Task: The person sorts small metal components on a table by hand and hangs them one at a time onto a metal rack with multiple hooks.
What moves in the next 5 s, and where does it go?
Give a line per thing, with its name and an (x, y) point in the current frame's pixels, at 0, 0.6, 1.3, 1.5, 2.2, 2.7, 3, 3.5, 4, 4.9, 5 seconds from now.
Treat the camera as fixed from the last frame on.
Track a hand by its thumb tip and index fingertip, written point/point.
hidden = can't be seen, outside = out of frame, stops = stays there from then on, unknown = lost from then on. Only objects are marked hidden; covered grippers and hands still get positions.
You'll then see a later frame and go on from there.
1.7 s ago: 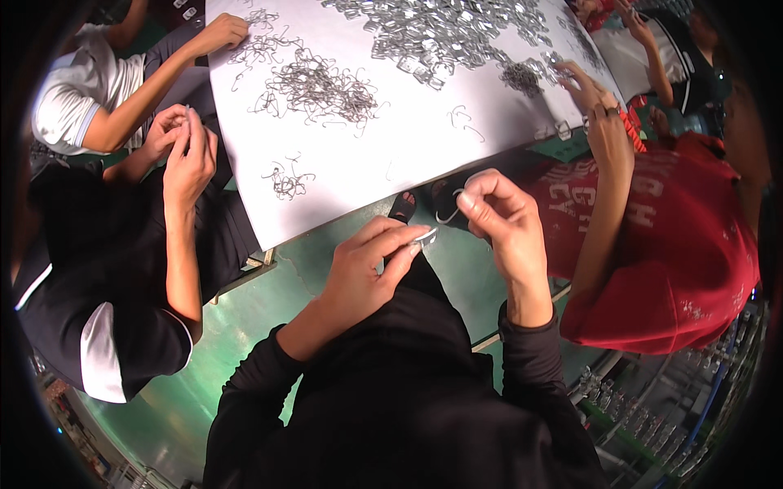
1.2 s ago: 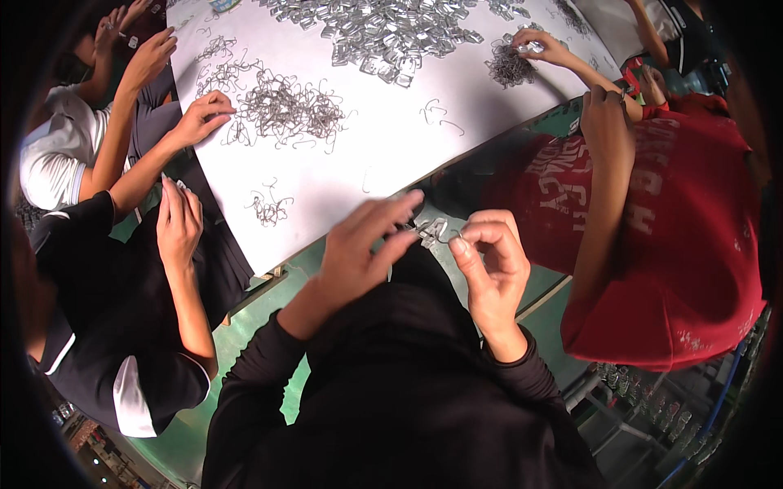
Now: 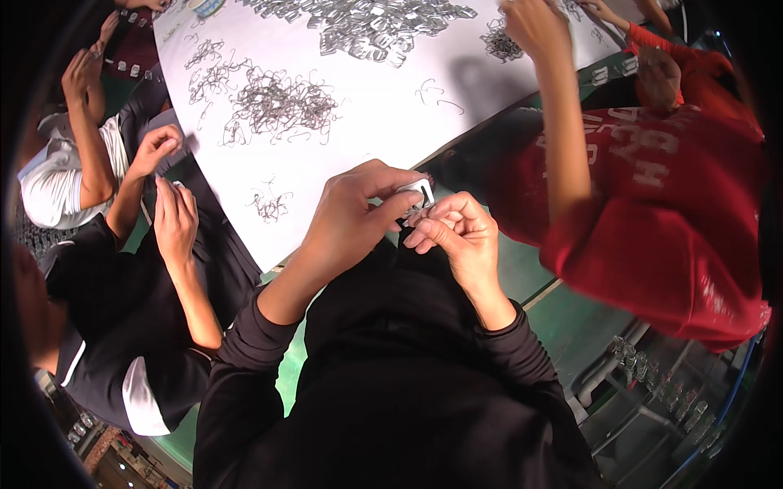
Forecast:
chain of metal buckles and wire hooks: (414, 216) (392, 223) (390, 227) (402, 227) (415, 181) (423, 197) (410, 205) (385, 217) (358, 249) (433, 208) (442, 199)
silver metal buckle: (417, 193) (392, 223) (390, 226) (397, 221) (421, 192) hidden hidden hidden hidden hidden hidden
silver metal buckle: hidden hidden hidden hidden hidden hidden (406, 155) (388, 210) (364, 246) (430, 203) (441, 194)
curved wire hook: hidden hidden (416, 180) (417, 221) hidden hidden hidden hidden hidden hidden hidden
left hand: (414, 195)/(420, 181) (390, 234)/(395, 209) (381, 241)/(385, 220) (386, 233)/(393, 213) (399, 128)/(395, 111) (381, 71)/(377, 63) (395, 147)/(396, 147) (368, 220)/(370, 210) (357, 258)/(355, 247) (410, 219)/(407, 208) (421, 208)/(420, 198)
right hand: (425, 221)/(433, 214) (362, 119)/(363, 115) (414, 186)/(416, 182) (416, 232)/(419, 221) (435, 210)/(436, 198) (439, 216)/(434, 214) (429, 213)/(430, 206) (389, 229)/(403, 222) (311, 132)/(315, 130) (437, 218)/(442, 205) (447, 207)/(452, 195)

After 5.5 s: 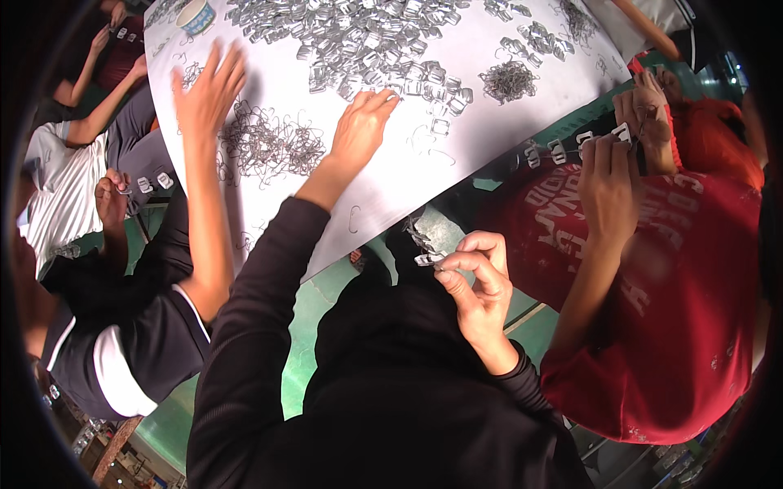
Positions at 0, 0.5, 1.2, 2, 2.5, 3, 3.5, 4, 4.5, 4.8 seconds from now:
chain of metal buckles and wire hooks: (426, 253) (404, 268) (385, 287) (343, 315) (361, 299) (398, 285) (395, 266) (348, 290) (311, 308) (308, 313)
silver metal buckle: hidden hidden (382, 285) (345, 313) (363, 298) (406, 292) hidden hidden hidden hidden
silver metal buckle: hidden hidden hidden hidden hidden hidden (355, 107) (349, 277) (312, 306) (310, 312)
curved wire hook: hidden hidden hidden hidden (374, 310) (417, 299) hidden hidden hidden hidden
left hand: (390, 116)/(395, 105) (396, 106)/(397, 97) (371, 292)/(377, 279) (343, 323)/(342, 310) (358, 311)/(361, 292) (352, 158)/(350, 140) (354, 114)/(350, 107) (345, 269)/(358, 258) (317, 318)/(319, 289) (313, 321)/(307, 301)
right hand: (433, 274)/(441, 265) (416, 293)/(422, 284) (381, 298)/(387, 288) (301, 176)/(301, 172) (379, 308)/(382, 304) (414, 306)/(418, 300) (412, 296)/(407, 296) (364, 292)/(370, 285) (302, 199)/(307, 196) (284, 174)/(295, 168)

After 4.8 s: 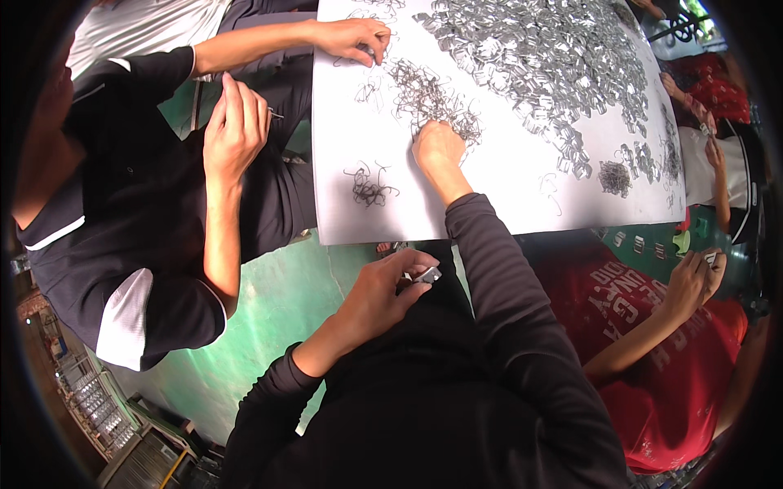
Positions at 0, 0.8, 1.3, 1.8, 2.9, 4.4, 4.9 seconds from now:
chain of metal buckles and wire hooks: (426, 276) (479, 273) (528, 276) (538, 274) (474, 291) (539, 291) (533, 281)
silver metal buckle: (428, 275) (479, 272) (532, 286) hidden hidden hidden hidden
silver metal buckle: hidden hidden hidden hidden (480, 297) (542, 300) hidden
curved wire hook: hidden (493, 277) (539, 295) hidden hidden hidden hidden
left hand: (425, 285)/(432, 264) (465, 280)/(481, 261) (506, 208)/(519, 181) (510, 113)/(498, 105) (469, 302)/(478, 293) (525, 176)/(527, 164) (516, 134)/(513, 125)
right hand: (418, 137)/(427, 138) (496, 281)/(501, 277) (535, 297)/(541, 296) (529, 304)/(540, 301) (481, 188)/(478, 182) (544, 311)/(553, 310) (526, 300)/(540, 298)

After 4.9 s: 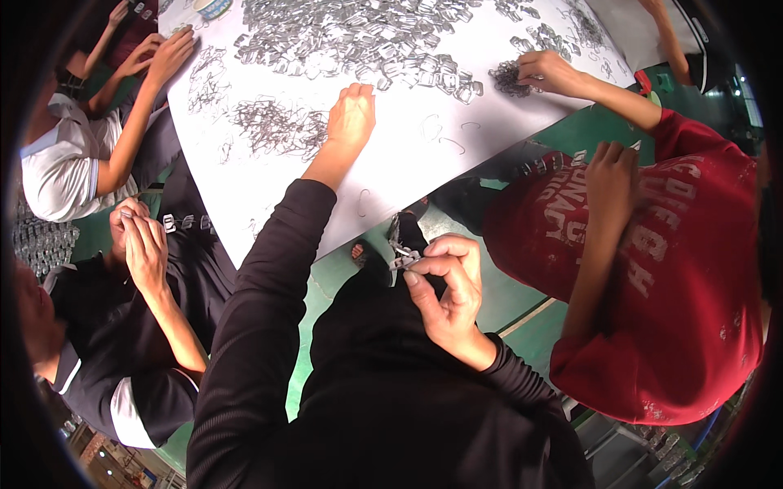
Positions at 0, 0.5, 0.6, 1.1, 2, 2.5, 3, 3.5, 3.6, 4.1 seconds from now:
chain of metal buckles and wire hooks: (403, 253) (377, 267) (373, 268) (361, 261) (323, 279) (331, 283) (328, 294) (336, 291) (341, 290) (401, 287)
silver metal buckle: hidden (375, 105) (377, 152) (369, 262) (362, 288) (361, 299) (364, 304) (374, 307) (374, 305) (403, 286)
curved wire hook: hidden hidden hidden hidden hidden hidden hidden (389, 138) (385, 138) (417, 276)
left hand: (376, 100)/(370, 93) (372, 112)/(371, 108) (365, 158)/(365, 154) (352, 277)/(351, 268) (360, 302)/(350, 295) (355, 309)/(349, 304) (359, 316)/(353, 311) (368, 319)/(361, 314) (369, 317)/(364, 312) (388, 296)/(386, 287)
right hand: (407, 275)/(418, 268) (392, 280)/(400, 276) (389, 277)/(396, 274) (378, 273)/(387, 265) (339, 117)/(341, 108) (354, 116)/(357, 102) (340, 139)/(352, 119) (385, 125)/(397, 120) (381, 129)/(393, 124) (420, 280)/(422, 277)

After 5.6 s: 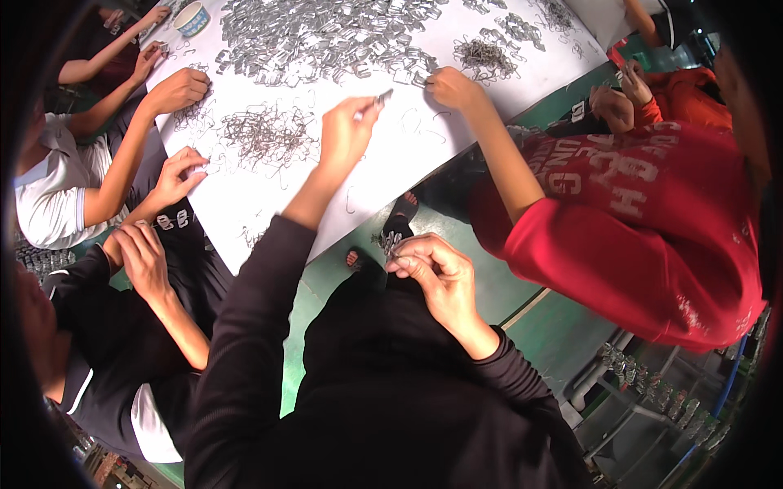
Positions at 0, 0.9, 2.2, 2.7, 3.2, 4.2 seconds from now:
chain of metal buckles and wire hooks: (391, 246) (351, 246) (402, 220) (422, 210) (395, 225) (394, 241)
silver metal buckle: (384, 97) (359, 250) (413, 229) hidden hidden hidden
silver metal buckle: hidden hidden hidden hidden (406, 70) (390, 238)
left hand: (374, 112)/(370, 100) (343, 264)/(346, 254) (403, 243)/(399, 232) (416, 92)/(418, 78) (407, 78)/(400, 73) (380, 249)/(402, 211)
right hand: (402, 259)/(398, 257) (382, 203)/(383, 201) (417, 231)/(424, 223) (433, 237)/(439, 230) (418, 234)/(424, 226) (399, 250)/(402, 242)

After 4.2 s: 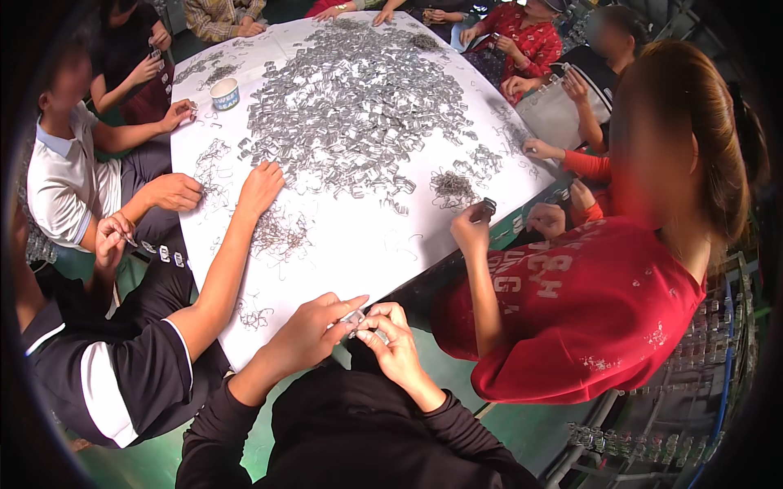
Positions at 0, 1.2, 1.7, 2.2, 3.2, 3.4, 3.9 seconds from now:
chain of metal buckles and wire hooks: (355, 325) (347, 349) (413, 361) (471, 422) outside outside hidden
silver metal buckle: (352, 319) (360, 359) (415, 361) (472, 421) hidden hidden hidden
curved wire hook: hidden (340, 311) (457, 317) (476, 418) hidden hidden hidden
left hand: (343, 328)/(364, 299) (358, 366)/(356, 359) (401, 365)/(413, 357) (460, 417)/(481, 417) (490, 475)/(519, 479) (483, 471)/(511, 476) (492, 468)/(513, 470)
right hand: (358, 336)/(361, 329) (335, 298)/(342, 296) (455, 326)/(448, 324) (473, 426)/(480, 423) unknown

